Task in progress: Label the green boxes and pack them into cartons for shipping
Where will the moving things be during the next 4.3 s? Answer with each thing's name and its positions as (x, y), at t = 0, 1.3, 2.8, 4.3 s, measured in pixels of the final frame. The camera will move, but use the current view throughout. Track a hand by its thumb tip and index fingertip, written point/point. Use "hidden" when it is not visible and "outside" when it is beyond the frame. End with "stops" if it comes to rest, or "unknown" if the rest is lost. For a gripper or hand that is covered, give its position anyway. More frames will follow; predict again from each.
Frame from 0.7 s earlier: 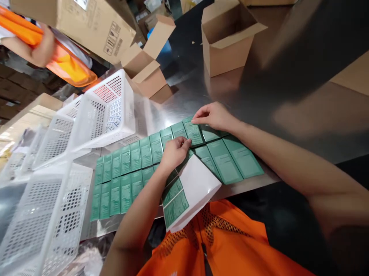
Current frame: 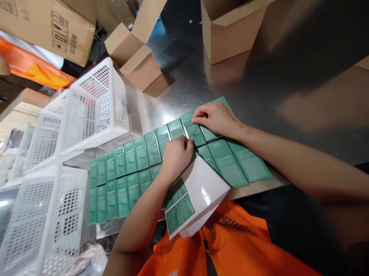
white label backing sheet: (193, 195) (193, 185) hidden (227, 258)
green label sticker: hidden (175, 155) (245, 164) (233, 169)
left hand: (190, 140)/(189, 147) (173, 145)/(174, 148) unknown
right hand: (192, 120)/(192, 120) (193, 122)/(191, 123) (250, 139)/(254, 132) (222, 154)/(227, 155)

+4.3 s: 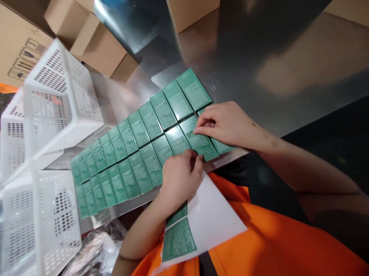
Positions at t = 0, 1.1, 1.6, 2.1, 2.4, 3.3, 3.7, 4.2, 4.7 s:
white label backing sheet: (199, 221) hidden (159, 164) (149, 155) (147, 147) (148, 185) (154, 181) (136, 188) (155, 185)
green label sticker: hidden hidden (172, 182) (167, 169) (168, 161) (166, 158) (171, 151) (167, 235) (177, 95)
green label sticker: hidden hidden (155, 180) (149, 171) (148, 162) (142, 162) (150, 156) hidden hidden
green label sticker: hidden hidden (138, 180) (132, 174) (126, 165) (119, 168) (129, 162) (112, 152) hidden
right hand: (194, 130)/(199, 131) (187, 124)/(190, 108) (171, 121)/(175, 112) (168, 163)/(156, 129) (168, 153)/(157, 132) (170, 146)/(164, 140) (173, 141)/(173, 125) (187, 230)/(188, 238) (170, 79)/(174, 75)

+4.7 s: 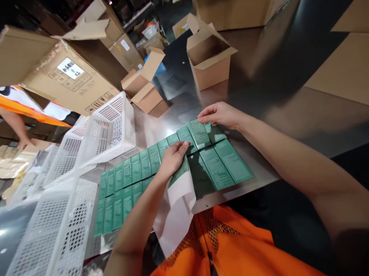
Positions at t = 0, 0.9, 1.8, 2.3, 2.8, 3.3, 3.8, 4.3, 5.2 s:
white label backing sheet: (176, 205) (190, 201) (194, 200) (194, 199) (195, 202) (181, 188) (180, 184) (168, 192) (237, 249)
green label sticker: hidden hidden hidden hidden hidden (186, 152) (190, 150) (246, 179) (233, 162)
green label sticker: hidden hidden hidden hidden hidden (179, 163) (178, 148) (196, 161) (238, 192)
left hand: (190, 140)/(190, 146) (199, 148)/(199, 155) (198, 147)/(198, 154) (201, 142)/(199, 140) (205, 146)/(200, 144) (167, 135)/(167, 144) (173, 132)/(173, 142) (162, 132)/(164, 142) (232, 171)/(231, 181)
right hand: (195, 122)/(198, 119) (197, 130)/(197, 127) (197, 131)/(197, 128) (197, 127)/(196, 116) (195, 127)/(193, 118) (197, 120)/(197, 114) (190, 144)/(192, 137) (247, 178)/(248, 177) (229, 150)/(228, 147)

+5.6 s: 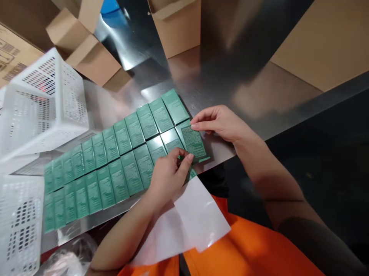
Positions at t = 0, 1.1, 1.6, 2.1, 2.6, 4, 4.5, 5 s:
white label backing sheet: (184, 221) (189, 229) (191, 227) (191, 182) (167, 167) (141, 184) outside outside
green label sticker: (191, 175) (197, 176) (193, 178) (189, 179) (132, 170) (93, 144) (127, 123) (155, 106)
left hand: (192, 154)/(188, 161) (192, 157)/(189, 169) (192, 157)/(189, 171) (191, 159)/(185, 172) (124, 155)/(133, 156) (52, 198)/(82, 191) outside unknown
right hand: (189, 128)/(190, 124) (188, 135)/(190, 112) (188, 135)/(188, 114) (185, 145)/(186, 118) (170, 143)/(173, 128) (79, 144)/(106, 137) unknown

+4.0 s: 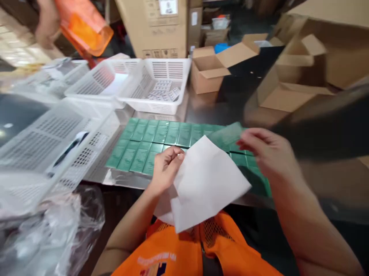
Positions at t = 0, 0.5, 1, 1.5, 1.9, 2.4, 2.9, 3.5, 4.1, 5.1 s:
white label backing sheet: (205, 182) (1, 252) outside hidden hidden hidden hidden hidden hidden hidden
green label sticker: (226, 136) (250, 137) (271, 138) (290, 139) (276, 142) (264, 146) (262, 147) (262, 148) (264, 150) hidden
left hand: (181, 152)/(180, 159) outside unknown

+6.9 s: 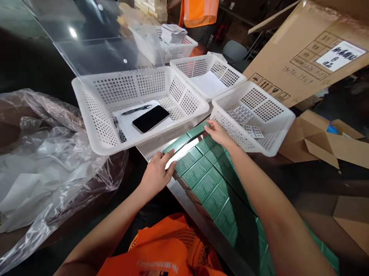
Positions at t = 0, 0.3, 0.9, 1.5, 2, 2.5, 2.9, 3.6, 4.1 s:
small green box: (188, 161) (188, 161) (187, 159) (181, 153) stops
small green box: (206, 144) (206, 144) (206, 139) (202, 136) stops
small green box: (197, 172) (197, 172) (197, 172) (197, 172) (187, 162) stops
small green box: (215, 154) (215, 154) (215, 154) (215, 154) (208, 142) stops
small green box: (206, 186) (206, 186) (206, 186) (206, 186) (206, 186) (206, 186) (206, 186) (193, 170) (193, 169)
small green box: (224, 166) (224, 166) (224, 166) (224, 166) (224, 166) (224, 166) (224, 166) (214, 150) (215, 150)
left hand: (174, 161)/(174, 150) (172, 164)/(164, 149) (181, 185)/(181, 173) (178, 189)/(177, 178) (188, 195)/(179, 172) (187, 195)/(178, 170) (181, 199)/(182, 188) (194, 212)/(182, 181) (193, 211)/(184, 186)
right hand: (204, 126)/(205, 122) (207, 125)/(207, 121) (206, 146)/(211, 131) (213, 150)/(218, 138) (205, 151)/(213, 135) (203, 150)/(214, 131) (218, 155)/(224, 141) (210, 159)/(220, 136) (209, 161)/(224, 134)

